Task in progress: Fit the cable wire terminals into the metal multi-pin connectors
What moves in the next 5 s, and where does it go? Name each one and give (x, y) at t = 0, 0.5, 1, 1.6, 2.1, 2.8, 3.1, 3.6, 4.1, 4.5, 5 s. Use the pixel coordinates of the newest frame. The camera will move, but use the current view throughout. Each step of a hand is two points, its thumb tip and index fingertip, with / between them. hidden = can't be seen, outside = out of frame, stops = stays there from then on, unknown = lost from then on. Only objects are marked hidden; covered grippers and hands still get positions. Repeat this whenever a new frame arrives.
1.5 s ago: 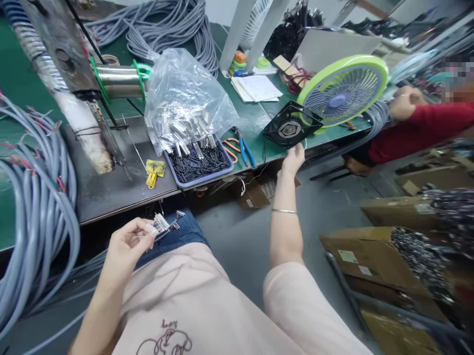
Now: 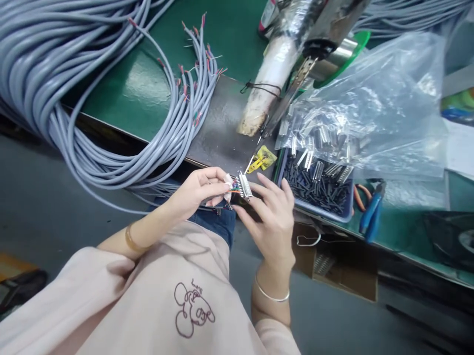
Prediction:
gray multi-wire cable: (218, 191) (224, 187) (223, 191) (228, 200) (220, 188) (226, 193) (226, 192) (222, 183) (222, 175) (226, 163) (227, 158)
metal multi-pin connector: (244, 184) (248, 184) (254, 185) (258, 185) (248, 186) (248, 187) (245, 183) (245, 174) (246, 167) (251, 157) (254, 150)
left hand: (240, 189)/(229, 186) (241, 188)/(234, 183) (236, 185)/(244, 194) (246, 199)/(251, 204) (243, 191)/(242, 195) (238, 198)/(238, 201) (237, 197)/(240, 199) (239, 183)/(239, 185) (239, 175)/(238, 176) (241, 163)/(240, 166) (245, 157)/(244, 161)
right hand: (236, 204)/(237, 196) (230, 197)/(225, 195) (291, 197)/(276, 186) (266, 181)/(251, 173) (260, 194)/(257, 182) (268, 200)/(268, 198) (251, 195)/(253, 198) (250, 189)/(253, 192) (250, 183)/(251, 189) (255, 172)/(256, 178) (255, 166)/(257, 169)

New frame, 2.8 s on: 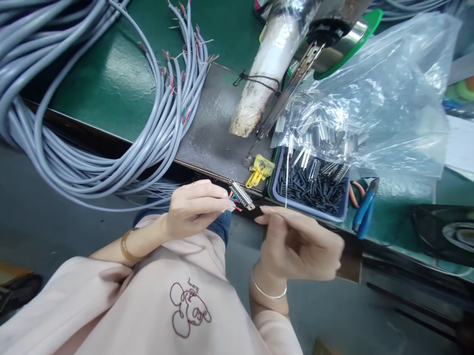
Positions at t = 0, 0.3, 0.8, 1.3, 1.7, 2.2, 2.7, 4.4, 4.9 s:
gray multi-wire cable: (218, 202) (219, 200) (214, 189) (214, 180) (218, 168) (219, 162) (222, 170) (199, 191) (206, 185)
metal multi-pin connector: (242, 195) (239, 189) (239, 178) (240, 171) (246, 160) (248, 152) (246, 156) (235, 174) (243, 175)
left hand: (231, 207)/(232, 211) (231, 206)/(234, 208) (233, 189)/(233, 192) (233, 180)/(231, 181) (235, 167)/(234, 170) (239, 161)/(238, 166) (237, 164)/(239, 172) (220, 188)/(211, 177) (226, 188)/(217, 181)
right hand: (264, 208)/(264, 207) (246, 201)/(247, 206) (244, 194)/(248, 199) (244, 187)/(246, 195) (250, 176)/(250, 184) (250, 169)/(252, 175) (250, 170)/(251, 179) unknown

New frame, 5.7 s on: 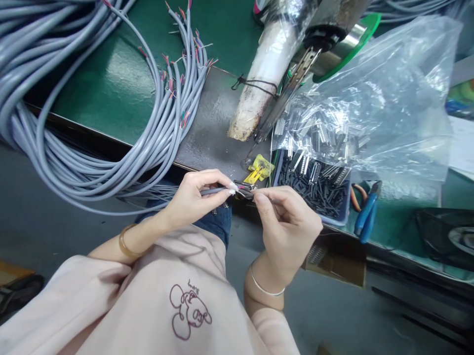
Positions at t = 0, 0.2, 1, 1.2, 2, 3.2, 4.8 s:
gray multi-wire cable: (213, 191) (211, 192) (210, 199) (211, 195) (211, 178) (215, 163) (188, 181)
metal multi-pin connector: (250, 188) (249, 188) (250, 193) (248, 191) (240, 169) (248, 153) hidden
small black sleeve tube: (249, 194) (245, 195) (232, 195) hidden hidden hidden hidden
left hand: (232, 192)/(234, 193) (232, 194)/(232, 195) (231, 203)/(231, 193) (235, 199)/(229, 197) (231, 179)/(227, 180) (237, 165)/(234, 167) (206, 174)/(206, 173)
right hand: (255, 191)/(250, 197) (249, 191)/(247, 197) (231, 194)/(235, 202) (280, 207)/(296, 191) (282, 200)/(303, 190) (248, 171)/(250, 174) (295, 198)/(295, 202)

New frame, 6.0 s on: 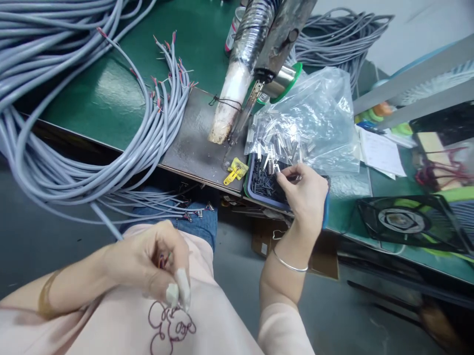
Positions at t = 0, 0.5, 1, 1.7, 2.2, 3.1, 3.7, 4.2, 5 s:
gray multi-wire cable: (111, 226) (192, 190) (202, 183) (184, 183) (183, 181) (203, 171) (205, 166) (206, 166) (204, 171)
metal multi-pin connector: (277, 170) (300, 166) (309, 174) (255, 177) (253, 178) (227, 169) (228, 163) stops
left hand: (188, 302)/(180, 308) (208, 185)/(201, 185) (221, 183)/(212, 179) (200, 187)/(194, 185) (202, 182)/(192, 182) (222, 168)/(212, 170) (222, 163)/(213, 166) (221, 162)/(213, 166) (222, 168)/(214, 170)
right hand: (278, 174)/(281, 178) (297, 173)/(303, 174) (316, 172)/(326, 185) (257, 184)/(263, 185) (251, 187)/(255, 186) (228, 180)/(229, 185) (228, 175)/(230, 179) stops

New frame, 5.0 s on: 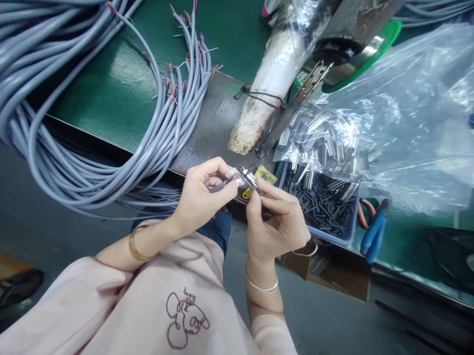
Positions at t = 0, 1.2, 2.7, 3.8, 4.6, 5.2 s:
right hand: (250, 191)/(252, 201) (249, 191)/(251, 198) (245, 184)/(248, 194) (294, 215)/(309, 206) (248, 186)/(249, 191) (245, 186)/(247, 192)

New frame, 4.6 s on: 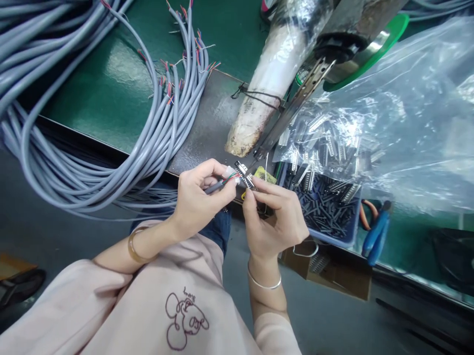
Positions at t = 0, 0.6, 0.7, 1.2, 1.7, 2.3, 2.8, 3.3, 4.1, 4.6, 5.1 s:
gray multi-wire cable: (215, 186) (215, 186) (214, 186) (215, 186) (214, 191) (213, 188) (213, 185) (214, 188) (214, 187) (214, 186) (213, 200)
metal multi-pin connector: (244, 176) (245, 175) (245, 175) (245, 175) (244, 178) (241, 176) (243, 170) (243, 180) (241, 172) (241, 174) (246, 190)
left hand: (236, 180)/(230, 186) (239, 179)/(229, 184) (239, 179)/(228, 185) (239, 179)/(228, 186) (235, 183)/(227, 191) (233, 184)/(231, 188) (235, 180)/(235, 183) (234, 192)/(229, 184) (235, 185)/(232, 190) (236, 185)/(234, 188) (228, 208)/(234, 197)
right hand: (247, 189)/(248, 195) (243, 189)/(245, 195) (244, 188)/(246, 194) (244, 188)/(247, 198) (245, 192)/(247, 203) (244, 190)/(244, 201) (242, 185)/(245, 194) (285, 218)/(284, 215) (245, 192)/(245, 201) (243, 190)/(244, 201) (258, 205)/(269, 191)

